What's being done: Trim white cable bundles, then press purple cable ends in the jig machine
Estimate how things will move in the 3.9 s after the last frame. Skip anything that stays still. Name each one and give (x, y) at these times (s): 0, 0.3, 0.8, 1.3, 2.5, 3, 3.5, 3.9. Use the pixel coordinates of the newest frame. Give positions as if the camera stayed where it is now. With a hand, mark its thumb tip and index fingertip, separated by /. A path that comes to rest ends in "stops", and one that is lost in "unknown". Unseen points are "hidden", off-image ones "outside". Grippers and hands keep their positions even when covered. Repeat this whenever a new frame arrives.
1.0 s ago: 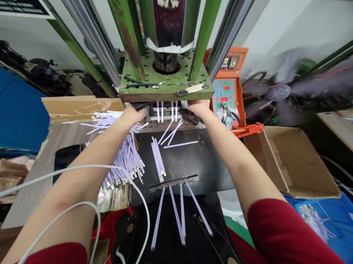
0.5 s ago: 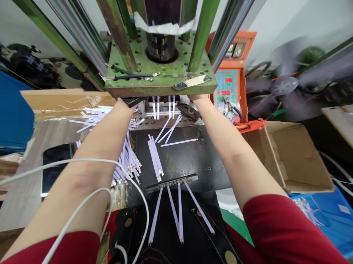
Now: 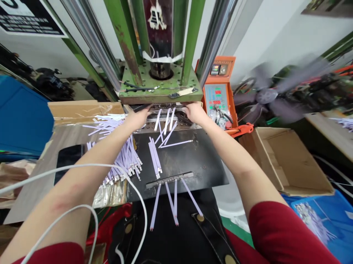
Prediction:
slotted metal jig bar: (168, 107) (179, 130) (191, 158) (189, 161) stops
black-handled pliers: (223, 117) (223, 117) (223, 117) (223, 117) (223, 112) (213, 114) (170, 106) (174, 110)
set of four purple cables: (166, 121) (176, 106) (209, 128) (168, 131) (181, 135) (179, 130) stops
few loose purple cables: (168, 137) (168, 137) (168, 137) (163, 135) (177, 136) (175, 131) stops
left hand: (151, 114)/(153, 106) (163, 130)/(165, 129) (176, 159)/(179, 157) (159, 126)/(156, 128) (173, 139)/(178, 131) (169, 138)/(176, 131) (150, 185)/(157, 179) (148, 183)/(155, 179)
right hand: (184, 108)/(180, 106) (194, 125)/(191, 128) (196, 127)/(196, 136) (172, 144)/(170, 134) (219, 121)/(222, 113) (209, 124)/(207, 117) (174, 122)/(174, 112) (170, 118)/(177, 107)

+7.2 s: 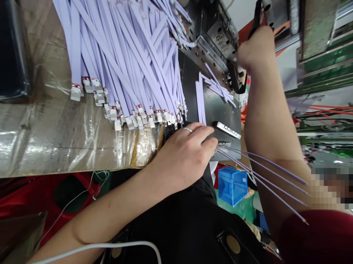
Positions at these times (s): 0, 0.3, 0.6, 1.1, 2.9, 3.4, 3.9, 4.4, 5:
slotted metal jig bar: (221, 144) (223, 145) (230, 145) (224, 145) hidden (226, 41) (230, 45) stops
black-handled pliers: (254, 26) (249, 50) (249, 86) (241, 161) hidden hidden (240, 113) stops
set of four purple cables: (265, 176) (261, 177) (242, 169) (218, 162) hidden (215, 61) (234, 58) stops
white plastic molding scrap: hidden hidden (245, 62) (229, 166) hidden hidden hidden hidden hidden
left hand: (211, 148)/(214, 143) (212, 146)/(215, 140) (210, 144)/(218, 140) (213, 141)/(225, 135) unknown
right hand: (250, 45)/(248, 45) (245, 58)/(246, 60) (250, 97)/(243, 92) (246, 168)/(239, 163) unknown

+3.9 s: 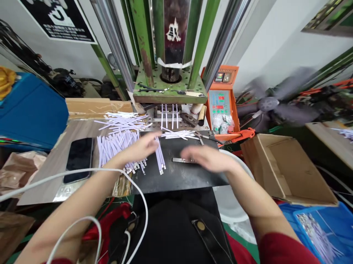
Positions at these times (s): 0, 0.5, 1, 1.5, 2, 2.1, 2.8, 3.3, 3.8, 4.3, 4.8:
slotted metal jig bar: (186, 160) (186, 160) (186, 160) (196, 160) (183, 176) (180, 177) (174, 178) stops
black-handled pliers: (203, 139) (203, 139) (203, 139) (203, 139) (203, 139) (203, 139) (221, 115) stops
set of four purple cables: (160, 157) (160, 157) (160, 157) (160, 157) (160, 157) (160, 157) (157, 151) (157, 150) (152, 149) (179, 198) (180, 200)
left hand: (154, 145)/(159, 134) (140, 189)/(140, 197) unknown
right hand: (195, 152)/(184, 151) (207, 183)/(205, 186) (204, 184)/(201, 183) unknown

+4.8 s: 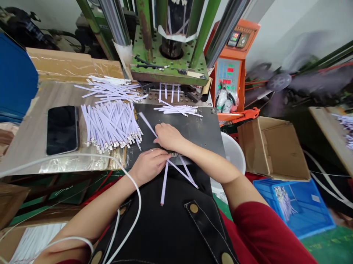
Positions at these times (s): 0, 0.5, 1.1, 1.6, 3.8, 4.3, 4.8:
slotted metal jig bar: hidden hidden hidden hidden (169, 81) (170, 76) (190, 126)
set of four purple cables: (169, 92) (169, 92) (169, 92) (169, 92) (168, 94) (166, 91) (230, 113)
small bunch of purple cables: hidden hidden hidden (127, 127) (152, 135) stops
left hand: (168, 157)/(172, 156) (160, 155)/(163, 158) (168, 157)/(171, 154) (131, 149)/(140, 141) (157, 68)/(157, 69) (156, 84)/(159, 78) (174, 122)/(178, 123)
right hand: (156, 138)/(157, 132) (190, 150)/(189, 153) (184, 157)/(181, 151) (162, 132)/(162, 134) unknown

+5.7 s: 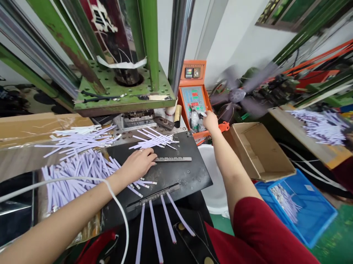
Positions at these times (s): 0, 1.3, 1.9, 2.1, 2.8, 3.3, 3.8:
black-handled pliers: (201, 114) (145, 121) (144, 123) (146, 122) (195, 163) (148, 120) (144, 119)
left hand: (153, 162)/(155, 159) (106, 212)/(107, 211) (106, 213)/(107, 211) (106, 212)/(107, 210) (109, 211)/(112, 210) (105, 211)/(106, 210) (105, 212)/(106, 210)
right hand: (205, 120)/(203, 117) (150, 130)/(152, 123) (150, 128)/(150, 122) (153, 126)/(151, 123) (215, 173)/(202, 156) (152, 129)/(151, 120) (150, 126)/(150, 119)

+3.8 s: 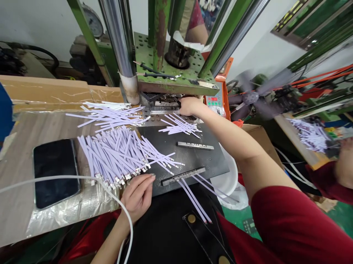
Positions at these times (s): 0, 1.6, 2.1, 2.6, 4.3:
slotted metal jig bar: (183, 176) (183, 176) (183, 176) (183, 176) (170, 104)
black-handled pliers: (178, 103) (199, 119) (245, 157) (223, 107) (224, 110)
set of four purple cables: (200, 197) (200, 197) (200, 197) (200, 197) (174, 110)
right hand: (182, 111)/(179, 105) (202, 132)/(196, 131) (246, 172)/(233, 160) (215, 112)/(220, 109) (178, 101)/(171, 97)

